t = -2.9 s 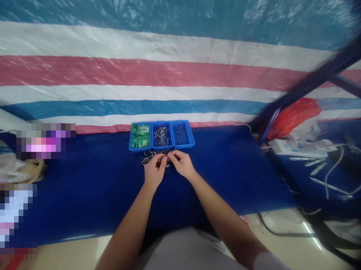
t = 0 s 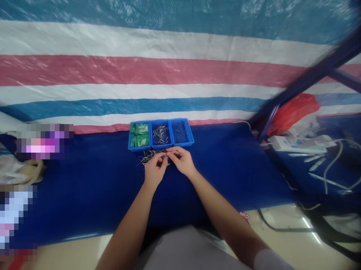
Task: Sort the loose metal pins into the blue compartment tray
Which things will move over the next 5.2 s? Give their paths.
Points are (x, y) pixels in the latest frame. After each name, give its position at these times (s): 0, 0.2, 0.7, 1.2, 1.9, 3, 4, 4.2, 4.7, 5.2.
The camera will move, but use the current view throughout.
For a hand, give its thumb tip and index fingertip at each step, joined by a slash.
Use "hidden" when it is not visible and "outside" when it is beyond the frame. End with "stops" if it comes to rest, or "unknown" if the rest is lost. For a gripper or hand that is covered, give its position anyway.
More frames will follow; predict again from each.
right hand: (168, 154)/(167, 151) (167, 154)/(166, 152) (167, 156)/(167, 156) (169, 154)/(167, 158) (167, 157)/(164, 156) (167, 155)/(166, 153) (167, 156)/(165, 157) (167, 156)/(166, 158) (168, 154)/(168, 160) (168, 152)/(171, 164)

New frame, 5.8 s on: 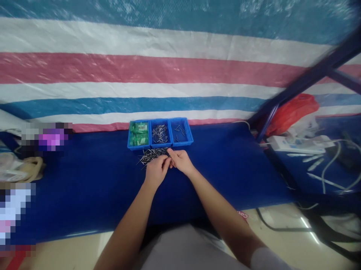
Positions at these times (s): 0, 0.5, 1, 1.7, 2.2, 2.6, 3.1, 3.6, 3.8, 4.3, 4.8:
left hand: (168, 160)/(168, 158) (166, 158)/(167, 157) (165, 157)/(165, 157) (164, 157)/(164, 156) (162, 156)/(162, 156) (163, 157)/(163, 156) (162, 156)/(162, 155) (162, 156)/(161, 155) (162, 156)/(161, 155) (161, 155)/(162, 160) (162, 155)/(162, 158)
right hand: (168, 148)/(173, 163) (167, 150)/(169, 160) (166, 152)/(167, 160) (166, 153)/(166, 158) (165, 154)/(166, 160) (165, 154)/(166, 159) (166, 155)/(164, 157) stops

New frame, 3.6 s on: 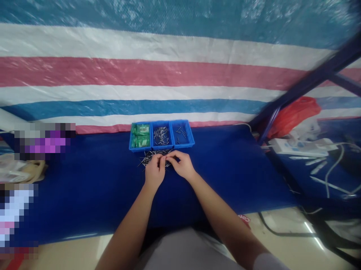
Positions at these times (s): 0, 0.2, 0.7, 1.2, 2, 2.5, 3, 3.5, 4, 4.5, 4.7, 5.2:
dark metal pin: hidden hidden hidden hidden hidden (166, 154) (167, 151) (178, 142) hidden hidden hidden hidden
right hand: (167, 157)/(165, 157) (167, 157)/(165, 157) (165, 158)/(164, 157) (166, 157)/(164, 156) (166, 156)/(165, 155) (166, 155)/(166, 154) (169, 151)/(168, 150) (181, 143)/(180, 140) (170, 153)/(167, 151) (167, 160)/(162, 157) stops

